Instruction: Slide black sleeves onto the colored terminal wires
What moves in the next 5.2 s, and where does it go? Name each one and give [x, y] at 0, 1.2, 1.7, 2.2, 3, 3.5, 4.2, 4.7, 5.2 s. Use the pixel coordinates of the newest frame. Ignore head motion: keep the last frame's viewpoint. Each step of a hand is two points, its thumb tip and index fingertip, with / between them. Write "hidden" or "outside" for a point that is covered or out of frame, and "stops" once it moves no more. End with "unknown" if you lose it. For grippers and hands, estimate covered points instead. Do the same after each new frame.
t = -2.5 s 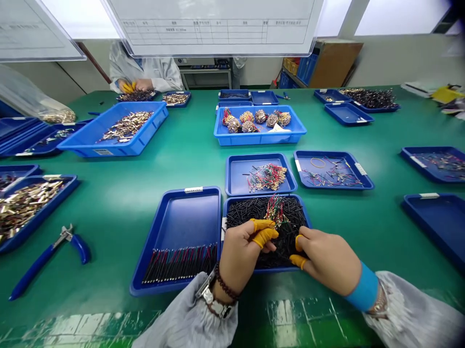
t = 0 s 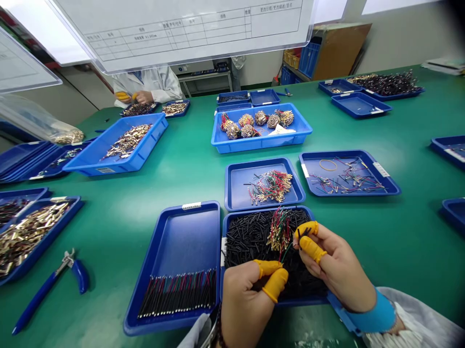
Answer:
small bunch of colored terminal wires: [283, 256] [285, 260] [285, 259] [282, 259] [291, 260] [292, 260] [292, 268] [287, 266] [289, 276]
small bunch of black sleeves: [302, 235] [301, 235] [299, 238] [289, 255] hidden hidden hidden [293, 263] [294, 274]
left hand: [284, 273]/[287, 272] [286, 274]/[290, 279] [287, 275]/[291, 284] [282, 267]/[285, 273] [288, 274]/[292, 293] [289, 276]/[294, 287] [293, 280]/[294, 279] [295, 280]/[288, 274] [304, 298]/[290, 286]
right hand: [301, 237]/[299, 238] [297, 243]/[296, 241] [296, 243]/[296, 245] [284, 268]/[284, 264] [307, 238]/[307, 234] [307, 238]/[308, 233] [294, 254]/[298, 262] [298, 258]/[301, 259] [296, 268]/[293, 271]

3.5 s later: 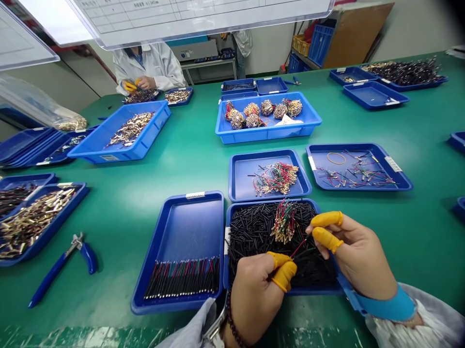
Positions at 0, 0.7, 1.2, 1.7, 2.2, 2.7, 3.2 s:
small bunch of colored terminal wires: [296, 251] [296, 259] [291, 256] [294, 266] [292, 272] [290, 262] [284, 266]
small bunch of black sleeves: hidden hidden [298, 254] [299, 264] [308, 252] hidden hidden
left hand: [293, 266]/[296, 277] [296, 270]/[297, 269] [299, 271]/[292, 264] [309, 288]/[294, 276] [314, 295]/[295, 299] [301, 274]/[288, 287] [285, 275]/[280, 304]
right hand: [313, 230]/[314, 225] [298, 246]/[302, 253] [303, 249]/[306, 250] [301, 259]/[297, 261] [300, 267]/[297, 272] [295, 256]/[291, 255] [292, 252]/[280, 258]

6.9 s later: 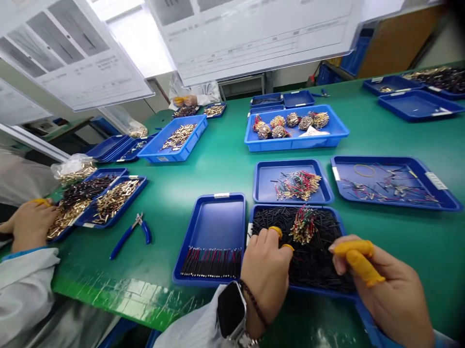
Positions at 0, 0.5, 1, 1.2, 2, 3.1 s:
small bunch of colored terminal wires: hidden hidden hidden [308, 246] [300, 241] [302, 245]
left hand: [282, 256]/[289, 261] [285, 254]/[290, 250] [285, 247]/[291, 245] [303, 253]/[307, 251] [301, 251]/[300, 270] [307, 255]/[312, 280]
right hand: [344, 254]/[336, 252] [350, 259]/[338, 260] [331, 254]/[324, 245] [313, 249]/[311, 248] [300, 239]/[302, 243] [310, 236]/[307, 243]

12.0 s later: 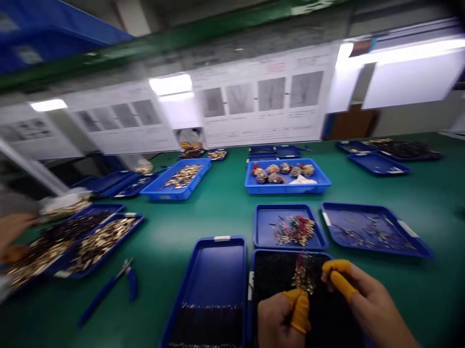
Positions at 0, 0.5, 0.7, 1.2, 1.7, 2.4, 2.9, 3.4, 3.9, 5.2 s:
small bunch of colored terminal wires: hidden [307, 285] [307, 285] [312, 292] [313, 295] [314, 295] [317, 297] [318, 297] [314, 294] [327, 305]
small bunch of black sleeves: hidden [332, 276] [332, 275] [330, 277] [329, 278] [329, 278] [327, 279] [323, 286] [320, 286] hidden
right hand: [331, 286]/[329, 271] [337, 275]/[331, 269] [338, 275]/[331, 269] [336, 275]/[329, 270] [336, 277]/[328, 272] [335, 277]/[328, 270] [335, 277]/[328, 273] [323, 285]/[317, 283] [320, 296]/[312, 280] [332, 279]/[328, 271]

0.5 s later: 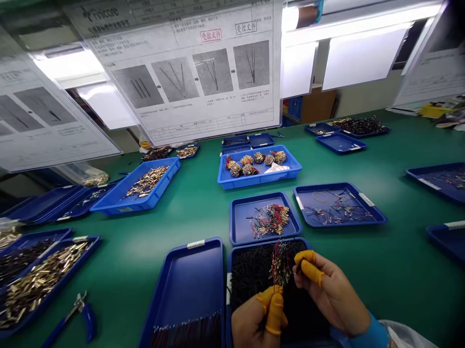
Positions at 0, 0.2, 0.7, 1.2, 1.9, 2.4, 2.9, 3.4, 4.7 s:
small bunch of colored terminal wires: [277, 281] [277, 281] [283, 285] [284, 288] [285, 288] [288, 289] [288, 290] [284, 288] [297, 296]
small bunch of black sleeves: [299, 266] [299, 266] [297, 269] [297, 270] [297, 269] [295, 270] [292, 278] [290, 278] hidden
left hand: [278, 297]/[286, 295] [279, 298]/[288, 308] [283, 303]/[290, 329] [283, 303]/[289, 331] [284, 303]/[290, 333] [284, 305]/[288, 334] [283, 302]/[285, 333] [282, 296]/[292, 308] [298, 313]/outside
right hand: [303, 265]/[298, 259] [304, 265]/[299, 259] [302, 266]/[297, 260] [302, 268]/[296, 262] [301, 267]/[296, 261] [301, 268]/[295, 264] [291, 278]/[287, 276] [290, 288]/[282, 274] [300, 269]/[296, 261]

